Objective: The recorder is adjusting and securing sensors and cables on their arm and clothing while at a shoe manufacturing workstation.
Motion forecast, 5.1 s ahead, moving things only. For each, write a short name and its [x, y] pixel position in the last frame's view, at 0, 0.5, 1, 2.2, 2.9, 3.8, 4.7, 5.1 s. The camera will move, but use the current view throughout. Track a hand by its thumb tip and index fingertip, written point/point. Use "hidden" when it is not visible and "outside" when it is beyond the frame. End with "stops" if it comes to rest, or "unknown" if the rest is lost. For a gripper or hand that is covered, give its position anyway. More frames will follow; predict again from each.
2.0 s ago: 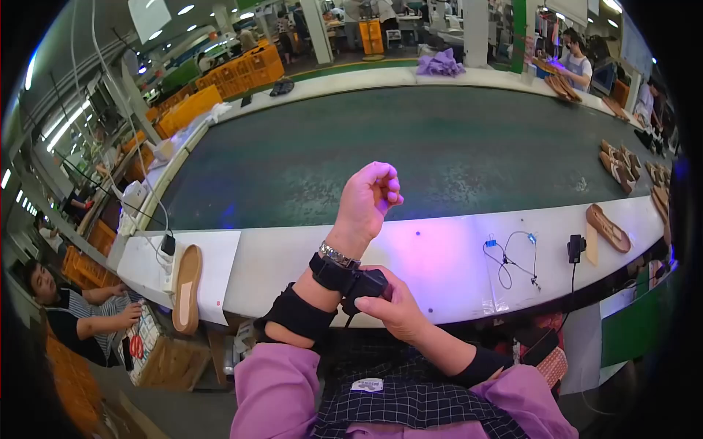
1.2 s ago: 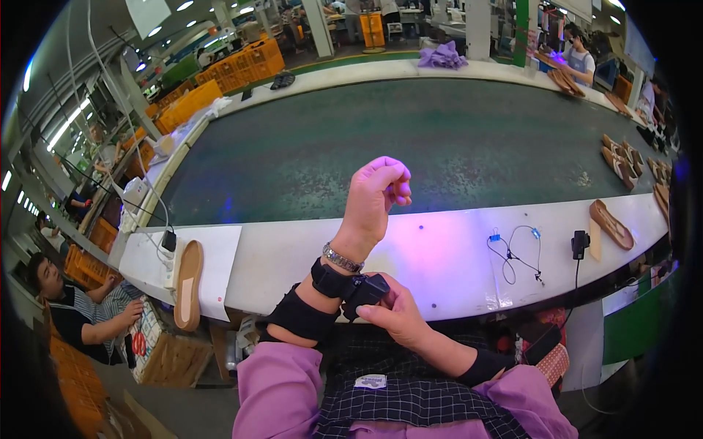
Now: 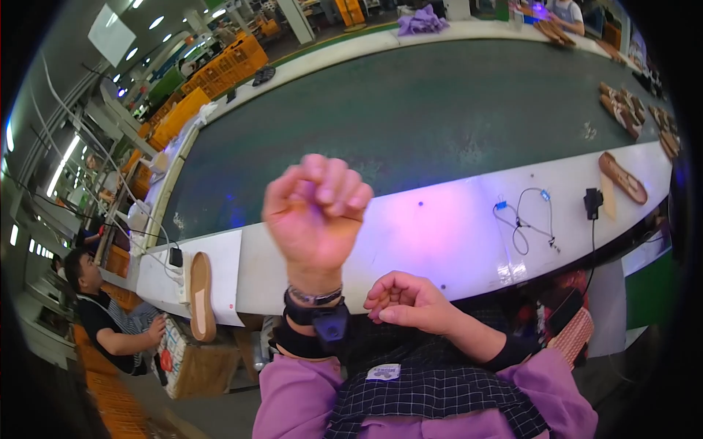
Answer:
black wrist camera with strap and cable: [593, 202] [593, 202] [593, 202] [593, 202] [593, 202] [592, 204] [553, 177] [535, 31]
left hand: [296, 166]/[308, 184] [282, 168]/[303, 188] [352, 163]/[365, 178] outside [280, 407]/[307, 429] [517, 224]/[515, 232] [553, 246]/[555, 234] [559, 293]/[567, 271]
right hand: [384, 311]/[374, 297] [354, 353]/[352, 318] [394, 306]/[386, 299] [359, 353]/[341, 348] [362, 337]/[339, 319] [588, 225]/[597, 217] [560, 195]/[556, 204] [552, 36]/[538, 50]

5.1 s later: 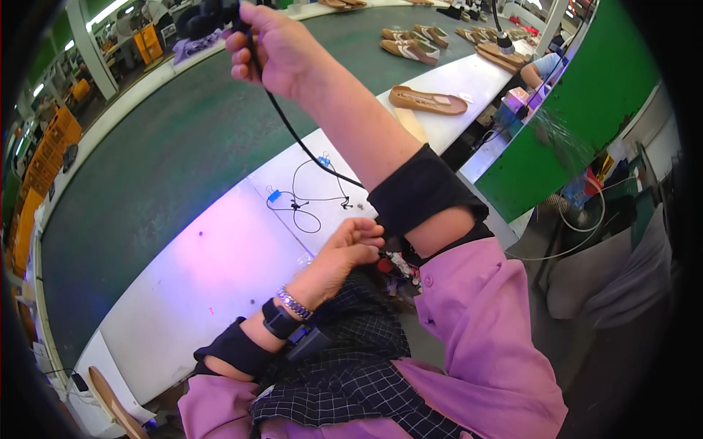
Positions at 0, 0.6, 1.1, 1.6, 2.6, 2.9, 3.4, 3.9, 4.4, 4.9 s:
black wrist camera with strap and cable: [218, 14] [215, 58] [203, 102] [223, 152] [231, 174] [231, 178] [231, 188] [227, 188] [224, 195] [227, 194]
left hand: [374, 251]/[376, 223] [356, 236]/[367, 221] [236, 203]/[207, 189] [214, 199]/[196, 193] [192, 238]/[193, 234] [194, 249]/[194, 242] [223, 237]/[223, 231] [226, 230]/[209, 203] [231, 227]/[218, 202] [230, 233]/[225, 223]
right hand: [244, 7]/[229, 31] [245, 54]/[226, 78] [240, 86]/[229, 121] [250, 141]/[253, 173] [261, 163]/[262, 197] [261, 168]/[262, 200] [256, 181]/[261, 210] [248, 191]/[260, 211] [241, 206]/[259, 216] unknown

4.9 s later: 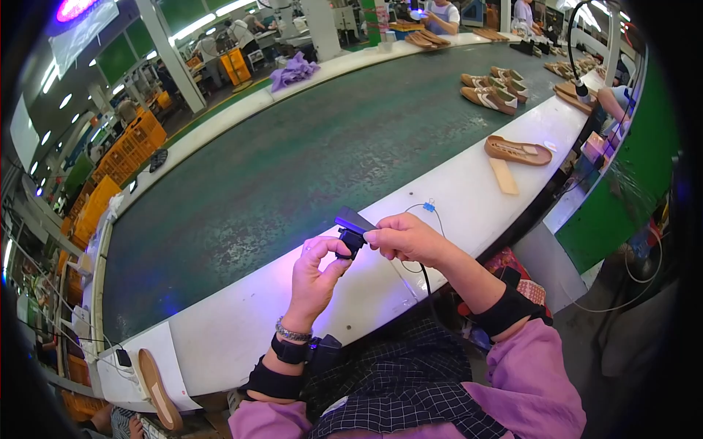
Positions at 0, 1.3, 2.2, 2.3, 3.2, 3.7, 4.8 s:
black wrist camera with strap and cable: [353, 228] [354, 240] [356, 236] [355, 237] [348, 288] [354, 285] [339, 255]
left hand: [347, 262]/[345, 253] [338, 254]/[335, 256] [336, 266]/[334, 259] [332, 270]/[333, 262] [338, 317]/[359, 273] [340, 310]/[366, 266] [351, 272]/[325, 235]

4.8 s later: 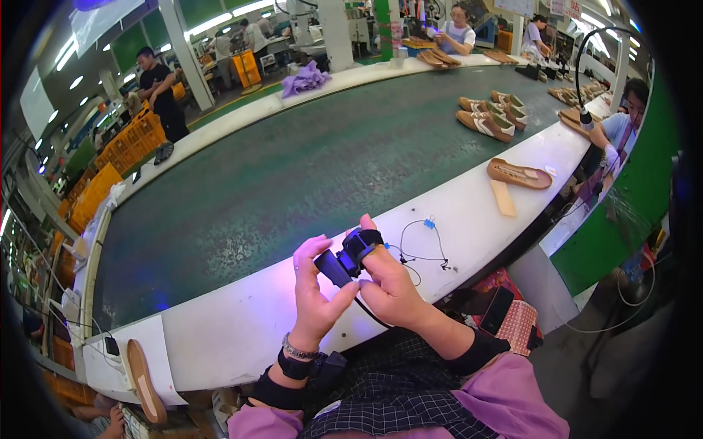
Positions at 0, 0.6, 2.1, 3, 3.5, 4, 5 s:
black wrist camera with strap and cable: [342, 263] [334, 270] [313, 272] [291, 292] [296, 287] [299, 288] [271, 292]
left hand: [352, 281]/[330, 244] [348, 275]/[335, 256] [320, 283]/[302, 265] [301, 298]/[284, 286] [304, 294]/[287, 285] [311, 295]/[296, 280] [284, 298]/[270, 290]
right hand: [364, 278]/[346, 247] [353, 279]/[330, 256] [311, 248]/[307, 233] [285, 268]/[284, 236] [292, 261]/[294, 233] [295, 255]/[291, 245] [263, 261]/[271, 254]

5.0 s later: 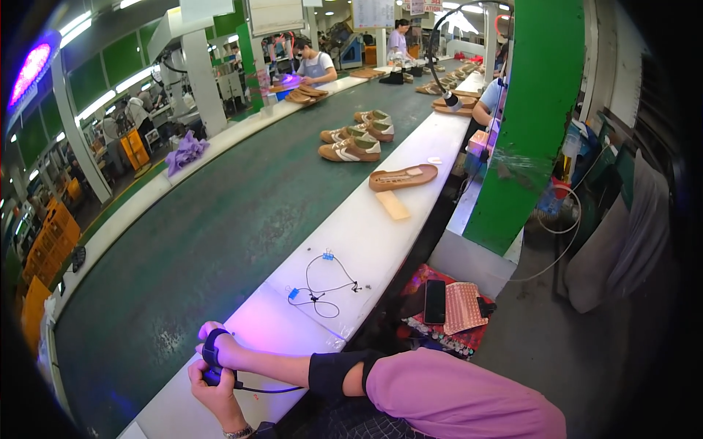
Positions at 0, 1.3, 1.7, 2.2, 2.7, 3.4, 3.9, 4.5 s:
black wrist camera with strap and cable: [213, 368] [223, 377] [235, 381] [252, 378] [248, 378] [256, 372] [324, 379] [369, 402]
left hand: [226, 369]/[212, 366] [238, 379]/[220, 374] [250, 380]/[232, 376] [255, 373]/[240, 365] [251, 375]/[240, 362] [256, 382]/[261, 360] [305, 390]/[299, 373] [321, 398]/[320, 387]
right hand: [195, 342]/[200, 334] [191, 335]/[189, 334] [192, 331]/[188, 321] [189, 322]/[192, 323] [193, 302]/[196, 305] [181, 312]/[183, 311] [225, 290]/[221, 292] [242, 325]/[235, 336]

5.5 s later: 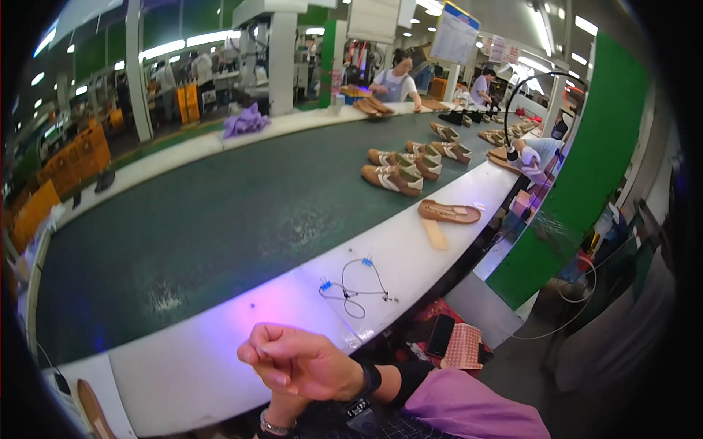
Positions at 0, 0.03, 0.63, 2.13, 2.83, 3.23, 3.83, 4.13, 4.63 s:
left hand: [330, 379]/[316, 358] [332, 380]/[319, 358] [306, 381]/[314, 376] [281, 400]/[293, 393] [286, 406]/[293, 376] [301, 390]/[307, 372] [307, 391]/[315, 360] [304, 395]/[315, 359] [309, 388]/[317, 359]
right hand: [269, 340]/[267, 351] [269, 342]/[268, 352] [238, 344]/[239, 350] [229, 345]/[234, 349] [238, 345]/[243, 348] [265, 331]/[268, 332] [269, 326]/[274, 330] [268, 328]/[270, 331] [272, 330]/[276, 333]

